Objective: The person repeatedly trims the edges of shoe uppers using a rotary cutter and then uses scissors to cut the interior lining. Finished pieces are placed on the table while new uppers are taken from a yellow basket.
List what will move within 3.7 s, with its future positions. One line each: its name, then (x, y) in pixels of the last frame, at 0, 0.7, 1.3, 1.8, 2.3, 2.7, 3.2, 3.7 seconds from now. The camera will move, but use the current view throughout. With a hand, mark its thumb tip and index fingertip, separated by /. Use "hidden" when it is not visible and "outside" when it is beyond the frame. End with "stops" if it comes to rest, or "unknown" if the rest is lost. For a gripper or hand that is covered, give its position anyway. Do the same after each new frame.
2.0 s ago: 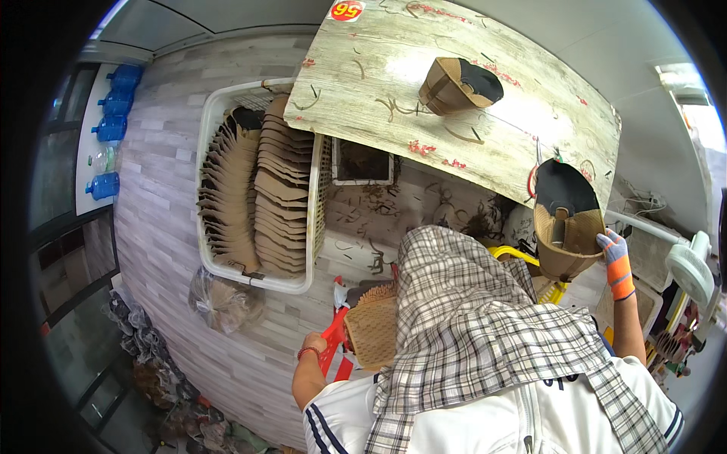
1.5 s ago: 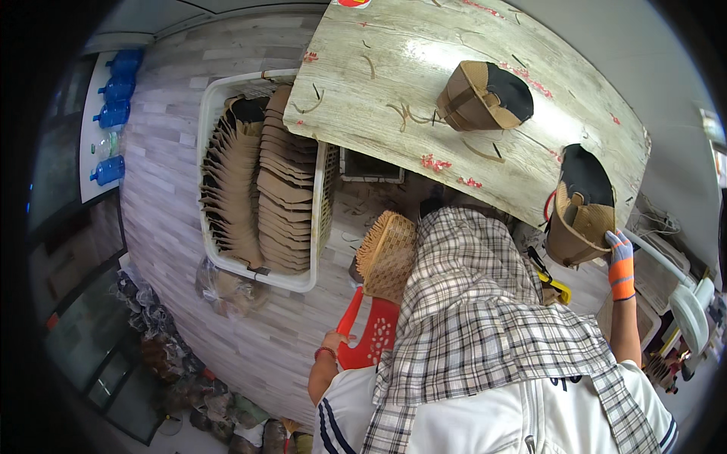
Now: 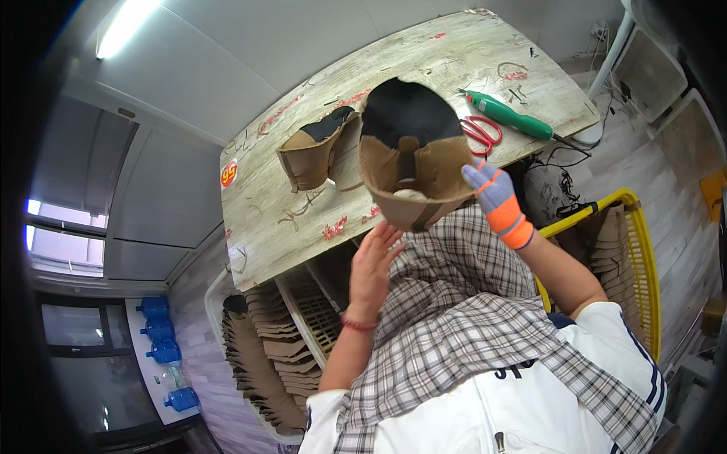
tan shoe upper with black lining: (415, 155) (397, 286) (396, 277) (401, 275) (401, 276) (400, 278) (400, 291) (400, 294)
red-handled scissors: (477, 133) (478, 119) (417, 248) (405, 256) (410, 246) (407, 257) (454, 280) (448, 296)
left hand: (380, 239)/(388, 223) (337, 299)/(356, 293) (338, 285)/(358, 275) (339, 285)/(360, 276) (339, 286)/(361, 276) (341, 285)/(361, 275) (346, 295)/(361, 284) (347, 297)/(360, 283)
right hand: (465, 171)/(459, 170) (490, 129)/(492, 114) (438, 247)/(422, 230) (420, 248)/(409, 235) (426, 244)/(419, 229) (424, 250)/(417, 238) (467, 283)/(465, 266) (463, 303)/(465, 284)

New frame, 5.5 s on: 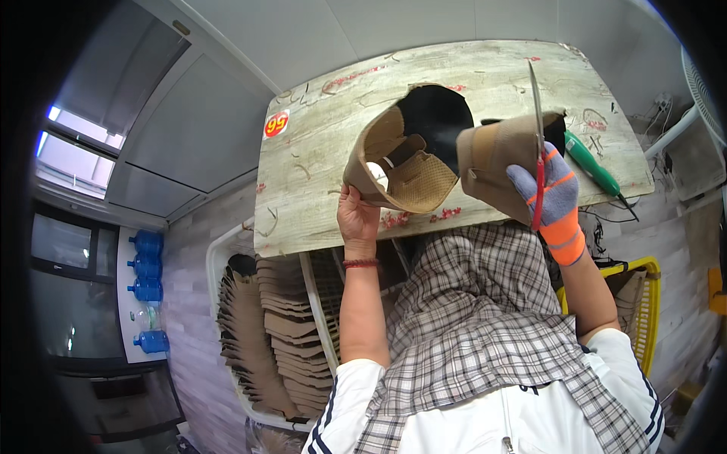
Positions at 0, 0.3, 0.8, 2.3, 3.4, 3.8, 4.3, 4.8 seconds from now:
tan shoe upper with black lining: (407, 151) (399, 169) (466, 181) (437, 65) stops
tan shoe upper with black lining: (503, 162) (476, 163) (514, 170) hidden hidden hidden hidden hidden
red-handled scissors: (540, 153) (504, 149) (524, 136) (606, 137) stops
left hand: (347, 190)/(350, 173) (356, 199)/(358, 181) (441, 198)/(443, 176) (333, 169)/(316, 149) (490, 274)/(508, 275) (532, 268)/(546, 270) (592, 285)/(589, 275) (571, 313)/(566, 289)
right hand: (509, 169)/(521, 144) (473, 174)/(487, 145) (485, 168)/(478, 148) (633, 236)/(636, 231) (587, 394)/(588, 400) (590, 426)/(587, 437) (580, 430)/(577, 429) (569, 439)/(570, 434)

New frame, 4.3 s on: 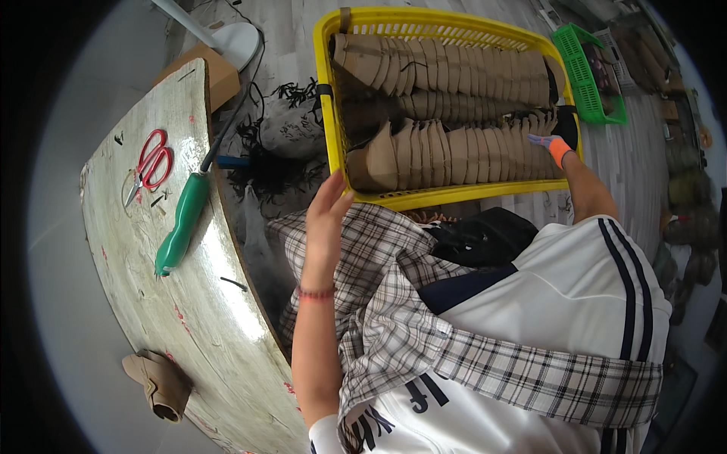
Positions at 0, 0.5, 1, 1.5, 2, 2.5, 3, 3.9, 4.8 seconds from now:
green electric cutter: (183, 222) (183, 222) (183, 222) (183, 222) (176, 233) (171, 243) (166, 252) (222, 415) outside
long stack of nested tan shoe uppers: (449, 155) (457, 174) (457, 199) (470, 212) (215, 243) (204, 375) (220, 420) (205, 423) (205, 423)
tan shoe upper with yellow chevron: hidden hidden hidden hidden hidden hidden hidden outside (325, 450)
left hand: (350, 195)/(339, 174) (386, 170)/(355, 161) (395, 187)/(378, 181) (402, 209)/(399, 191) (277, 417)/(255, 410) (289, 438)/(280, 433) (293, 435)/(285, 434) outside outside
right hand: (537, 140)/(534, 138) (542, 155)/(535, 148) (545, 171)/(540, 168) (584, 189)/(577, 176) (532, 31)/(499, 4) (119, 307)/(124, 287) (186, 209)/(161, 181) (227, 339)/(196, 328) (348, 411)/(309, 435)

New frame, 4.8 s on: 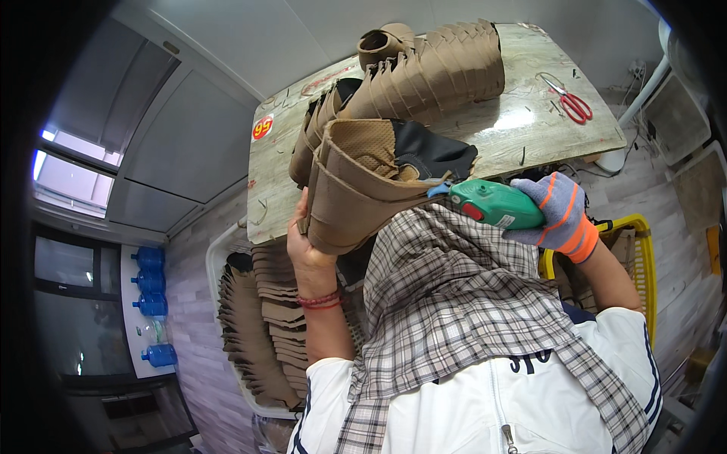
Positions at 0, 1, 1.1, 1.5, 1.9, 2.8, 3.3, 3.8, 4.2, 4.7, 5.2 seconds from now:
green electric cutter: (494, 204) (472, 164) (465, 154) (464, 116) (466, 138) (476, 156) (473, 198) (456, 173) (451, 149) (450, 128) (470, 144)
tan shoe upper with yellow chevron: (386, 159) (351, 102) (339, 94) (281, 87) (268, 139) (259, 139) (259, 139) (259, 139) (259, 139) (259, 139) hidden
tan shoe upper with yellow chevron: (354, 210) (335, 172) (329, 168) (251, 155) (254, 131) (312, 151) (355, 160) (317, 145) (330, 131) (348, 144) (263, 126)
left hand: (302, 194)/(315, 175) (380, 213)/(368, 197) (391, 212)/(386, 202) (316, 200)/(303, 184) (279, 149)/(269, 150) (264, 162)/(269, 145) (299, 156)/(313, 138) (347, 178)/(336, 158) (391, 185)/(389, 178) (371, 211)/(376, 199) (264, 139)/(258, 128)
right hand: (508, 231)/(518, 187) (477, 206)/(485, 171) (473, 195)/(481, 167) (477, 144)/(484, 145) (482, 161)/(490, 160) (486, 189)/(499, 150) (487, 226)/(491, 185) (464, 214)/(474, 173) (459, 188)/(469, 161) (464, 155)/(471, 154) (491, 168)/(496, 165)

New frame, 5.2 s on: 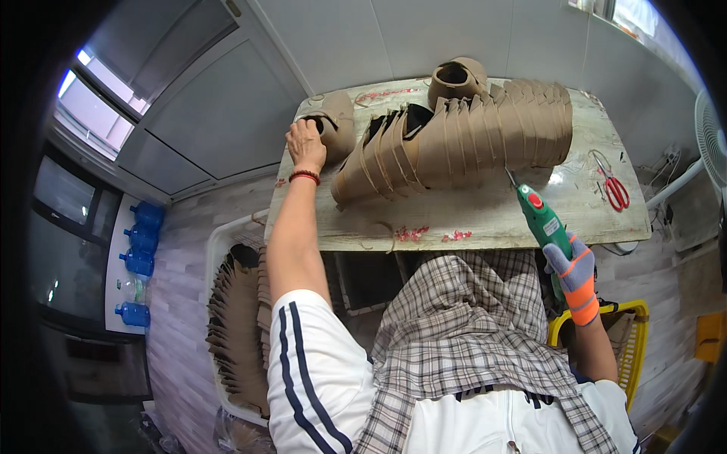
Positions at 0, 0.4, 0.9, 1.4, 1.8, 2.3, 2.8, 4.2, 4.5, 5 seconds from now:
green electric cutter: (544, 225) (541, 229) (526, 235) (523, 238) (543, 247) (538, 256) (531, 245) (538, 194) (539, 207) (532, 208)
tan shoe upper with yellow chevron: (328, 128) (340, 107) stops
tan shoe upper with yellow chevron: hidden hidden (369, 178) (355, 183) (421, 173) (451, 177) (453, 150) (376, 104) (325, 91) (330, 91)
tan shoe upper with yellow chevron: (352, 182) (363, 182) (343, 193) (319, 237) (375, 218) (402, 215) (405, 202) (341, 156) (303, 79) (306, 81)
left hand: (314, 139)/(312, 126) (354, 192)/(354, 187) (355, 220)/(350, 217) (255, 237)/(266, 218) (318, 206)/(331, 192) (350, 192)/(371, 180) (386, 236)/(382, 196) (349, 223)/(341, 199) (313, 119)/(302, 115) (314, 106)/(303, 104)
right hand: (546, 246)/(549, 242) (542, 251)/(544, 246) (527, 259)/(535, 252) (519, 270)/(539, 236) (539, 275)/(564, 245) (534, 286)/(561, 253) (522, 285)/(543, 248) (538, 224)/(538, 220) (540, 233)/(543, 227) (531, 237)/(538, 227)

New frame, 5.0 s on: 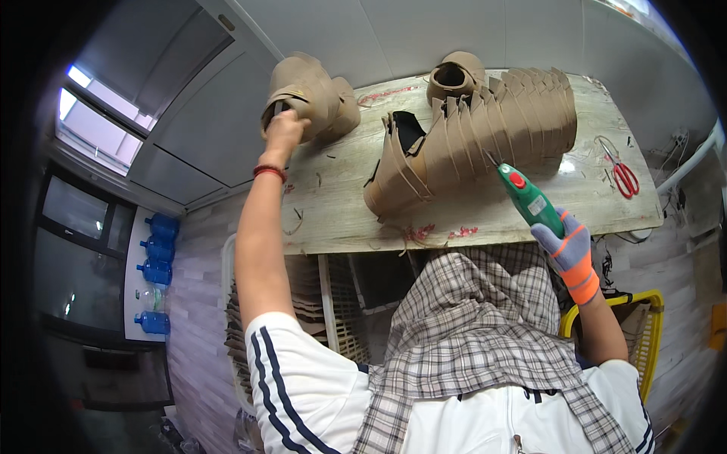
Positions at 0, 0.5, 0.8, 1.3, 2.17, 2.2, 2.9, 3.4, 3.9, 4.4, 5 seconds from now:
green electric cutter: (530, 201) (550, 219) (524, 211) (539, 248) (525, 243) (523, 243) (526, 211) (515, 184) (554, 200) (559, 204) (542, 213)
tan shoe upper with yellow chevron: (319, 102) (313, 117) (313, 117) (313, 117) (313, 117) (313, 117) (313, 117) (313, 117) (313, 117) (308, 94) (330, 104)
tan shoe upper with yellow chevron: (295, 94) (279, 75) (326, 141) (393, 188) (409, 180) (407, 180) (419, 161) (397, 177) (289, 134) (286, 92) (321, 97)
left hand: (305, 119)/(294, 118) (284, 90)/(279, 90) (259, 149)/(268, 136) (324, 196)/(331, 183) (386, 233)/(375, 196) (390, 236)/(376, 198) (454, 235)/(452, 226) (398, 250)/(403, 240) (303, 163)/(296, 168) (296, 110)/(288, 98) (324, 96)/(308, 84)
right hand: (531, 232)/(539, 219) (548, 247)/(559, 232) (524, 247)/(542, 211) (537, 277)/(562, 243) (521, 285)/(539, 246) (519, 285)/(536, 246) (523, 254)/(535, 225) (519, 221)/(522, 209) (556, 229)/(559, 220) (561, 229)/(566, 220) (546, 237)/(550, 227)

